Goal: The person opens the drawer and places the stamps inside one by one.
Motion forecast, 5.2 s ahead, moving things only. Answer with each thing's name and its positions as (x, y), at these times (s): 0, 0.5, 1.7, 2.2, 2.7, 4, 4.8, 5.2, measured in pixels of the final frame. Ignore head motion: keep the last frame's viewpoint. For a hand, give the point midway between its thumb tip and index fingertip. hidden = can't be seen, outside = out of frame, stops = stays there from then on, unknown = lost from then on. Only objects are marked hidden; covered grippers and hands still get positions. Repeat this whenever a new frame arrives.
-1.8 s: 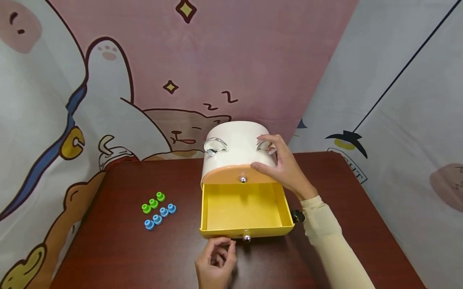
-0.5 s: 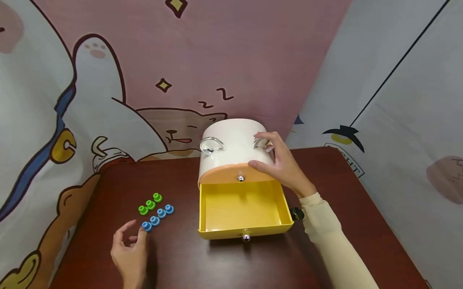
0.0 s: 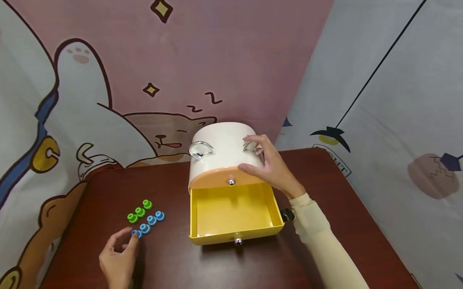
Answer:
blue stamp: (137, 234) (136, 233) (139, 237) (145, 222) (175, 210) hidden (206, 209) (205, 211)
left hand: (137, 233) (142, 230) (139, 236) (147, 222) (177, 207) (215, 206) (218, 206) (204, 203)

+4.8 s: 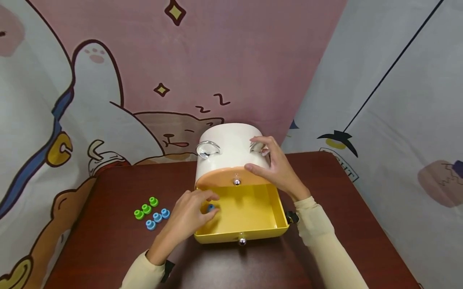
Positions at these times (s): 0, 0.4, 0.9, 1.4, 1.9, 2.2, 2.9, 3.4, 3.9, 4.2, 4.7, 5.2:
blue stamp: (150, 225) (150, 225) (150, 225) (150, 225) (150, 225) (150, 223) (152, 223) (165, 211) (189, 203) (208, 200) (218, 204) (225, 204)
left hand: (224, 206) (210, 202) (188, 208) (155, 215) (151, 223) (154, 225) (156, 224) (169, 212) (192, 205) (211, 202) (223, 205) (230, 206)

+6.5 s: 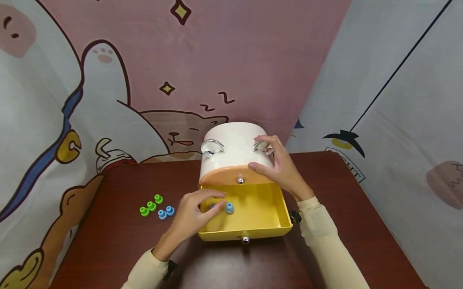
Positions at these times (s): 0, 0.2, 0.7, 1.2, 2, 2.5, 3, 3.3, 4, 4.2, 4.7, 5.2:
blue stamp: (162, 214) (162, 214) (162, 214) (162, 214) (162, 213) (163, 214) (165, 216) (164, 215) (172, 209) (178, 207) (205, 201) (229, 208)
left hand: (230, 201) (216, 200) (191, 208) (173, 212) (164, 215) (164, 217) (168, 218) (166, 216) (174, 211) (180, 209) (208, 203) (230, 209)

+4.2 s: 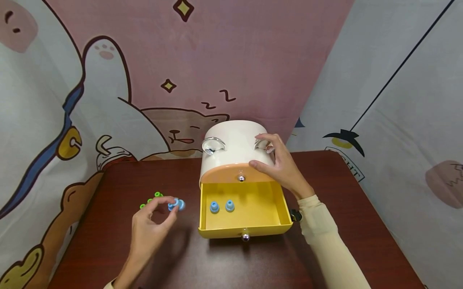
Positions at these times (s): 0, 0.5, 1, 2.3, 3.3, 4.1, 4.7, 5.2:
blue stamp: (179, 204) (206, 198) (230, 206) (243, 205) stops
left hand: (181, 206) (209, 200) (231, 207) (248, 207) (250, 205) (207, 192) (177, 200) (177, 206)

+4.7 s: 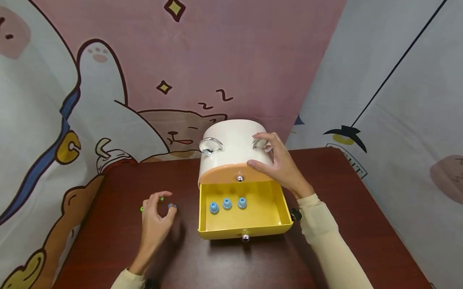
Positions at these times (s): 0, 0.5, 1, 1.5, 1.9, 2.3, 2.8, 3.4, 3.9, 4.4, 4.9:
blue stamp: (172, 207) (172, 207) (174, 210) (176, 214) (177, 203) (196, 194) (230, 195) (256, 202) (267, 205) stops
left hand: (176, 202) (176, 207) (178, 210) (180, 213) (180, 203) (200, 194) (234, 194) (259, 198) (266, 200) stops

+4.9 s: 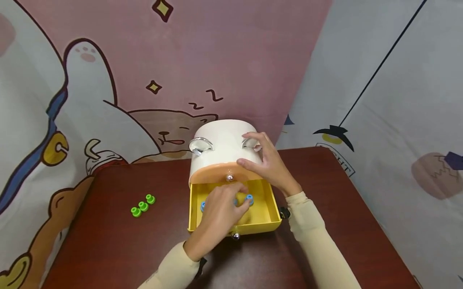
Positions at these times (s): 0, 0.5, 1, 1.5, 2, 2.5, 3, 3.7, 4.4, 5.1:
yellow drawer: (234, 209) (234, 209) (234, 209) (234, 208) (232, 197) (229, 189) stops
pale green drawer: hidden hidden hidden hidden hidden (234, 200) (234, 200) (231, 200) (230, 203) (232, 216)
left hand: (255, 197) (233, 228) (236, 243) (241, 237) (240, 212) (237, 194) (236, 194) (235, 202) (236, 209) (238, 238)
right hand: (246, 149) (246, 149) (246, 149) (246, 150) (246, 150) (246, 150) (246, 150) (246, 153) (248, 170) (249, 169)

